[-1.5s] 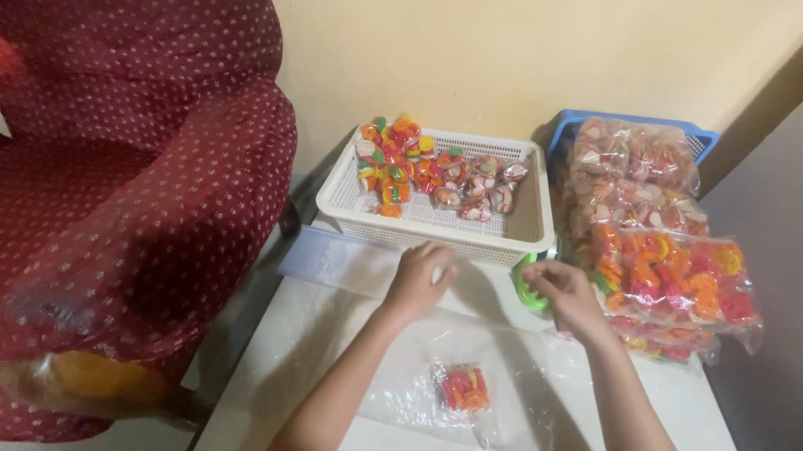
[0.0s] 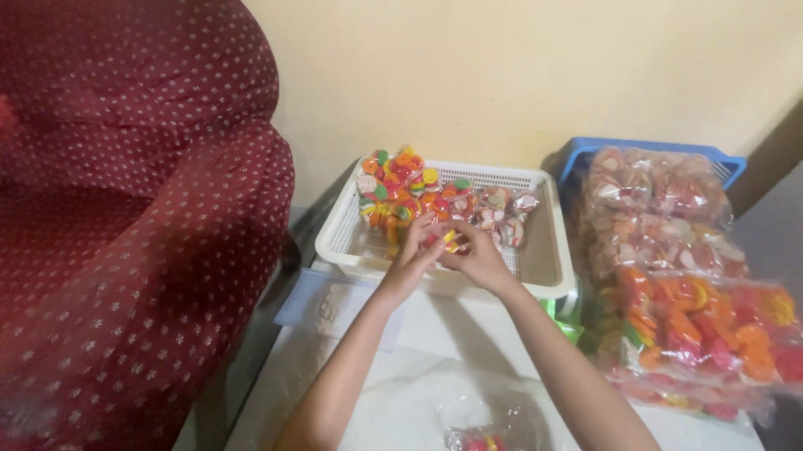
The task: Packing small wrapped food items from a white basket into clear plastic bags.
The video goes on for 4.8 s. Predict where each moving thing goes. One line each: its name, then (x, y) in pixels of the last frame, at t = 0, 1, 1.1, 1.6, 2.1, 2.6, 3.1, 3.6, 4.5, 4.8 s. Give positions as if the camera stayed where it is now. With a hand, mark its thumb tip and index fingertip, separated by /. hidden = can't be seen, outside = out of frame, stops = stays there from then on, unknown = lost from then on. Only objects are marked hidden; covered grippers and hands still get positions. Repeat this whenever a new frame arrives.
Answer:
clear plastic bag: (452, 411) (450, 434) (453, 434) (453, 439) (469, 443) (456, 412) (456, 412) (456, 412) (445, 431) (455, 431)
small red and yellow snack packet: (442, 238) outside (537, 439) (481, 416) (486, 412) stops
small orange and yellow snack packet: hidden (405, 261) (405, 261) (405, 261) (405, 261) (415, 255) (443, 252) (473, 250) outside (535, 439)
left hand: (447, 241)/(436, 213) (466, 430)/(460, 394) (467, 432)/(461, 395) (464, 434)/(468, 402) (452, 379)/(456, 356) (410, 239)/(410, 241) (424, 245)/(417, 251) (471, 308)/(475, 275) (472, 440)/(487, 430) (488, 440)/(506, 425)
right hand: (433, 256)/(441, 225) outside/(557, 445) (536, 445)/(541, 432) (535, 446)/(525, 410) (602, 388)/(591, 381) (436, 257)/(431, 255) (408, 274)/(412, 255) (465, 272)/(479, 228) outside/(576, 447) outside/(530, 422)

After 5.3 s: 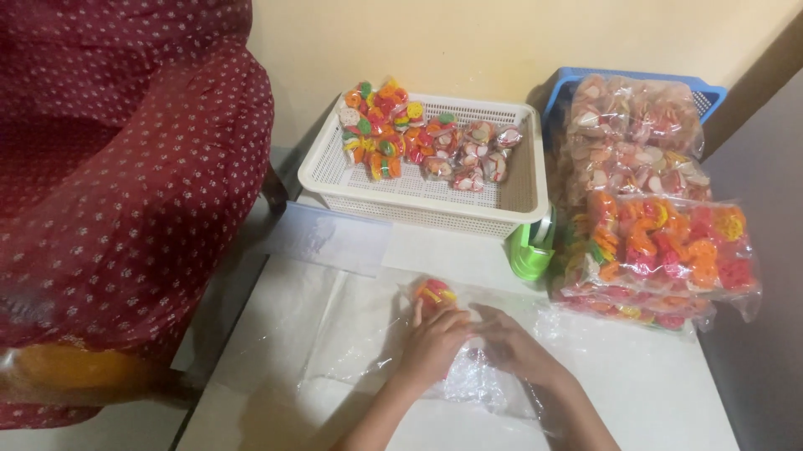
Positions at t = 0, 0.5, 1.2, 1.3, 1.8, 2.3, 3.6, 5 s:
clear plastic bag: (433, 348) (450, 348) (437, 327) (437, 327) (437, 327) (437, 327) (438, 335) (462, 347)
small red and yellow snack packet: (433, 298) (420, 293) (398, 283) stops
small orange and yellow snack packet: (477, 341) (452, 328) (445, 341) (445, 341) (445, 341) (445, 341) (449, 313) (416, 302)
small orange, pink and yellow snack packet: (384, 165) (384, 165) (383, 161) (387, 162) (390, 192) (424, 158) (546, 357) (452, 307)
left hand: (454, 337)/(472, 330) (447, 305)/(458, 298) (385, 163)/(390, 156) (381, 158)/(383, 154) (386, 175)/(383, 189) (415, 157)/(420, 152) (451, 333)/(466, 326) (422, 280)/(434, 271)
right hand: (475, 334)/(468, 310) (585, 343)/(578, 339) (406, 184)/(405, 179) (395, 181)/(395, 175) (388, 203)/(396, 188) (414, 176)/(427, 146) (543, 348)/(537, 345) (599, 326)/(592, 327)

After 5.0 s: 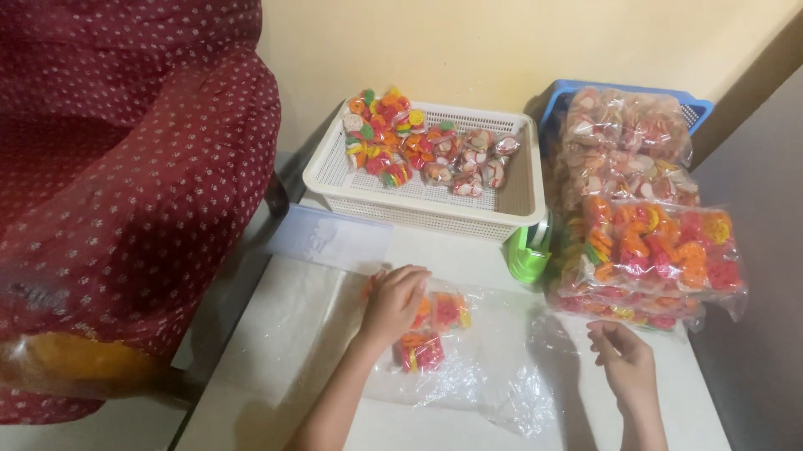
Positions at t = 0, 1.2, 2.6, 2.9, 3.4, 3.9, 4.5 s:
clear plastic bag: (458, 353) (428, 309) (439, 345) (436, 344) (438, 345) stops
small red, green and orange snack packet: (397, 174) (398, 193) (575, 335) (583, 349) (578, 349) (504, 363) hidden
left hand: (420, 284)/(433, 275) (409, 158)/(399, 183) (464, 354)/(473, 320) (454, 340)/(472, 325) (464, 333)/(479, 320) (469, 341)/(484, 325) (479, 346)/(490, 331)
right hand: (593, 331)/(586, 332) (404, 199)/(405, 182) (581, 322)/(587, 318) (587, 330)/(599, 348) (587, 334)/(600, 353) (505, 361)/(497, 337) (476, 374)/(458, 372)

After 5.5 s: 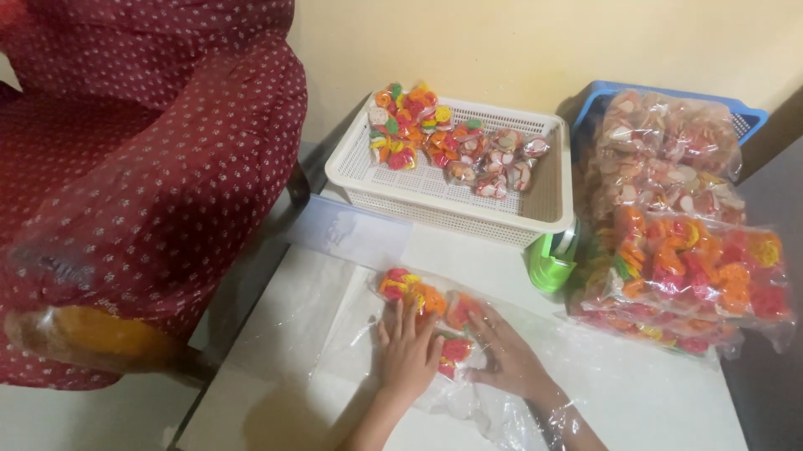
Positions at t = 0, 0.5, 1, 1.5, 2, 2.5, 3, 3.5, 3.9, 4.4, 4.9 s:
clear plastic bag: (445, 357) (478, 361) (471, 361) (472, 356) (473, 355) stops
small red and orange snack packet: hidden hidden (450, 309) (429, 306) (438, 298) (423, 302) (415, 286) (417, 281) hidden hidden hidden
small red and yellow snack packet: (398, 284) (497, 283) (488, 283) (488, 283) (488, 283) (488, 283) (488, 283) (488, 283) (444, 287) (442, 287) (426, 277)
small orange and yellow snack packet: (427, 299) (510, 315) (459, 289) stops
small orange, pink and yellow snack packet: (463, 311) (520, 353) (514, 359) stops
small red, green and orange snack packet: (452, 353) (479, 359) (465, 355) (451, 350) (435, 345) stops
left hand: (441, 337)/(439, 313) (484, 325)/(498, 310) (403, 297)/(394, 276) (402, 295)/(393, 275) (402, 293)/(396, 274) (414, 294)/(406, 277) (418, 296)/(425, 286) (419, 303)/(430, 294) (417, 301)/(428, 292) (417, 302)/(430, 288) (421, 296)/(430, 281)
right hand: (464, 377)/(470, 312) (480, 399)/(520, 360) (440, 341)/(438, 311) (423, 330)/(443, 305) (444, 298)/(451, 290) (410, 328)/(428, 307) (415, 311)/(419, 297) (432, 306)/(441, 283) (438, 307)/(439, 285) (439, 304)/(452, 290) (423, 304)/(437, 283)

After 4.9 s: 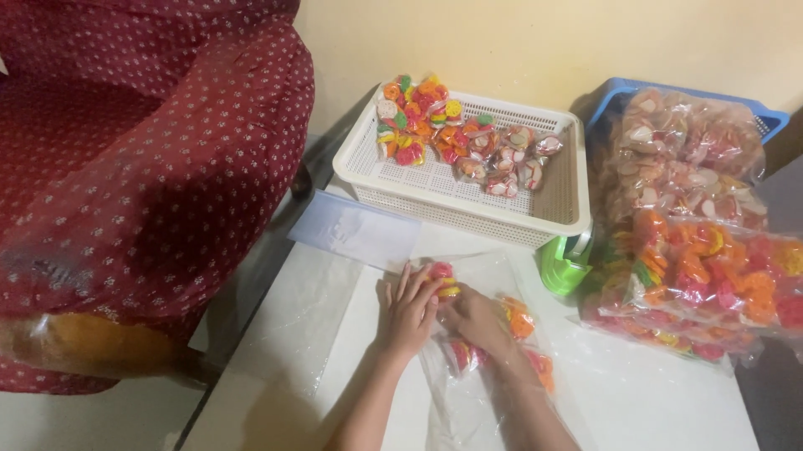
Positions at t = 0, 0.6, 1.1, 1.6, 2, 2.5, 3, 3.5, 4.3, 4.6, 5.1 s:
small orange and yellow snack packet: (517, 318) (517, 318) (517, 318) (517, 318) (517, 318) (517, 318) (517, 318) (517, 318) (517, 318) (509, 281) (503, 280)
small red, green and orange snack packet: (464, 355) (464, 355) (469, 348) (467, 298) (468, 283) (475, 278) (478, 274) hidden hidden hidden hidden
left hand: (435, 298)/(444, 282) (453, 291)/(458, 289) (453, 291)/(459, 290) (449, 291)/(459, 287) (448, 291)/(460, 281) (460, 282)/(472, 274) (473, 286)/(482, 276) stops
right hand: (438, 307)/(451, 285) (440, 312)/(450, 296) (460, 361)/(473, 344) (456, 304)/(467, 303) (470, 300)/(482, 293) (468, 298)/(477, 280) (468, 309)/(488, 276) (468, 310)/(481, 276) (469, 321)/(480, 281) (478, 307)/(494, 280) (497, 287)/(507, 279)

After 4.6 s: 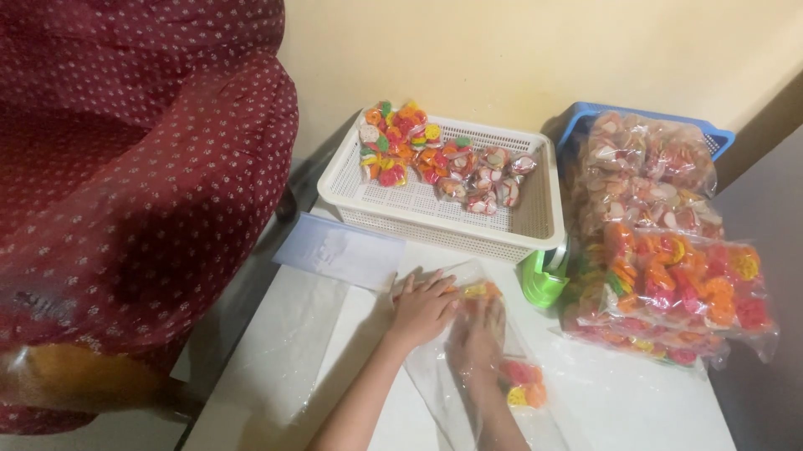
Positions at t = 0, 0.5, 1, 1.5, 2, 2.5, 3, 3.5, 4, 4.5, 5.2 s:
clear plastic bag: (479, 357) (478, 355) (484, 361) (484, 365) (486, 367) (483, 368) (482, 368) (484, 366) (484, 363) (488, 362) (494, 370)
small orange, pink and yellow snack packet: (523, 383) (523, 383) (523, 383) (523, 383) (530, 362) (491, 348) (496, 327) (488, 305) (476, 299) (476, 292) (478, 291)
left hand: (455, 302)/(461, 296) (455, 304)/(463, 293) (471, 301)/(477, 289) (474, 295)/(477, 291) (471, 295)/(477, 290) (467, 300)/(473, 295) (466, 303)/(473, 298) (468, 305)/(477, 289) (472, 315)/(477, 300) (470, 316)/(478, 299) (466, 277)/(461, 262)
right hand: (462, 323)/(475, 295) (478, 302)/(488, 293) (450, 309)/(465, 284) (445, 330)/(465, 290) (457, 354)/(466, 326) (478, 352)/(482, 345) (493, 338)/(500, 334) (484, 316)/(484, 300) (476, 321)/(488, 322) (478, 309)/(487, 316) (468, 303)/(484, 304)

